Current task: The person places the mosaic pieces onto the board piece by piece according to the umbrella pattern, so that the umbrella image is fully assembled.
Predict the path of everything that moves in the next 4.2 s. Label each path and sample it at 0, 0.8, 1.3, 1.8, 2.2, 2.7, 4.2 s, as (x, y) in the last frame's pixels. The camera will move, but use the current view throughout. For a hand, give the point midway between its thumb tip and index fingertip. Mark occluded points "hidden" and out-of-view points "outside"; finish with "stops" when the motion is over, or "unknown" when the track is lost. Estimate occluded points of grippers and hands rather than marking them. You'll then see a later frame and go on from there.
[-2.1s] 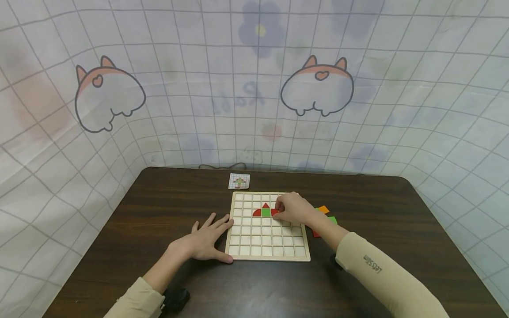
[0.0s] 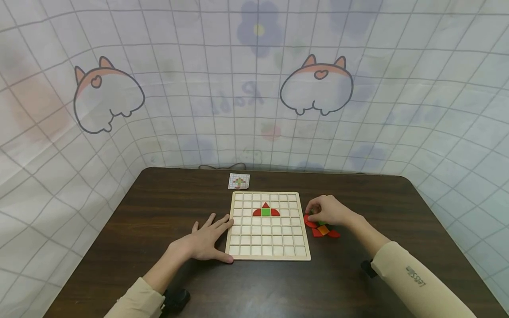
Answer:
red quarter-circle tile: (307, 217) (312, 214) (311, 212) (304, 208) (292, 209) (279, 211) (248, 219)
right hand: (305, 214) (309, 211) (308, 212) (302, 207) (290, 209) (276, 212) (249, 219)

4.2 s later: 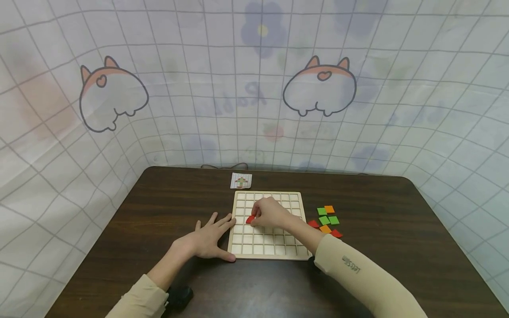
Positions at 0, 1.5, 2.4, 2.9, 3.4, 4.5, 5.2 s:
right hand: (251, 218) (268, 214) (302, 213) (321, 214) (331, 216) (329, 219) (326, 217)

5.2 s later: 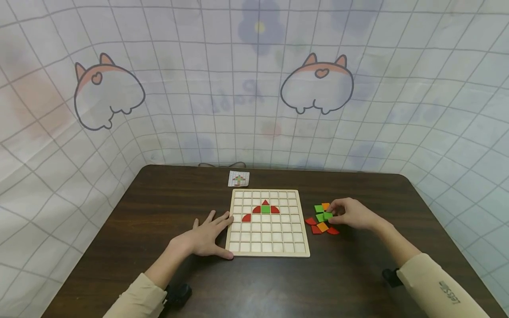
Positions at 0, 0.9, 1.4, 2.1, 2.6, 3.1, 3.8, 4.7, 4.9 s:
green square tile: (328, 216) (305, 214) (292, 211) (275, 212) (266, 213) (259, 215) (256, 217) stops
right hand: (324, 215) (302, 214) (289, 211) (274, 212) (264, 212) (258, 215) (255, 217) (277, 212) (285, 212)

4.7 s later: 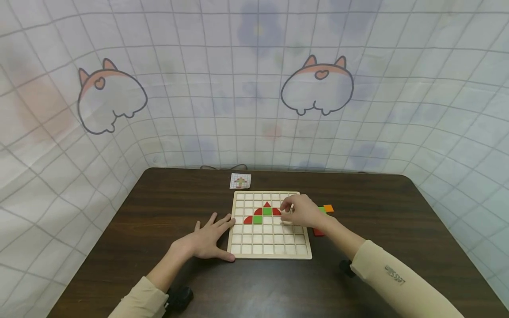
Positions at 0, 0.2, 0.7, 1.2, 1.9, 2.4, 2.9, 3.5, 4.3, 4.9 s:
orange square tile: (328, 208) (328, 208) (328, 208) (328, 208) (329, 207) (329, 207) (328, 203) (314, 203) (296, 211) (284, 215)
right hand: (279, 213) (287, 213) (309, 206) (324, 204) (326, 206) (326, 207) (325, 203) (312, 203) (294, 209) (283, 214)

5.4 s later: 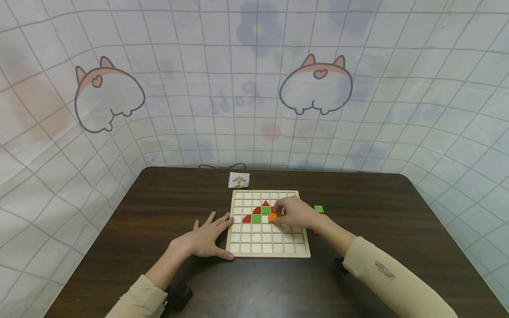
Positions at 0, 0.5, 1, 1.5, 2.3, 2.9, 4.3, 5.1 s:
right hand: (272, 215) (268, 217) (266, 217) (271, 215) (300, 208) (316, 205) (317, 205) (310, 203)

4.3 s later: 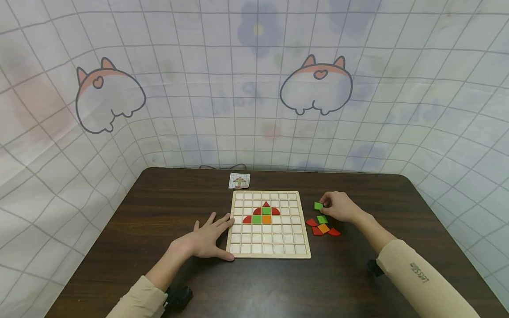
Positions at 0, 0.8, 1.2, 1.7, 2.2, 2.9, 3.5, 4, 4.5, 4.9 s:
green square tile: (318, 206) (311, 204) (304, 207) (293, 211) (284, 216) (277, 219) stops
right hand: (317, 205) (310, 204) (304, 206) (294, 209) (284, 214) (277, 217) (277, 218) (283, 213) (300, 209) (312, 213)

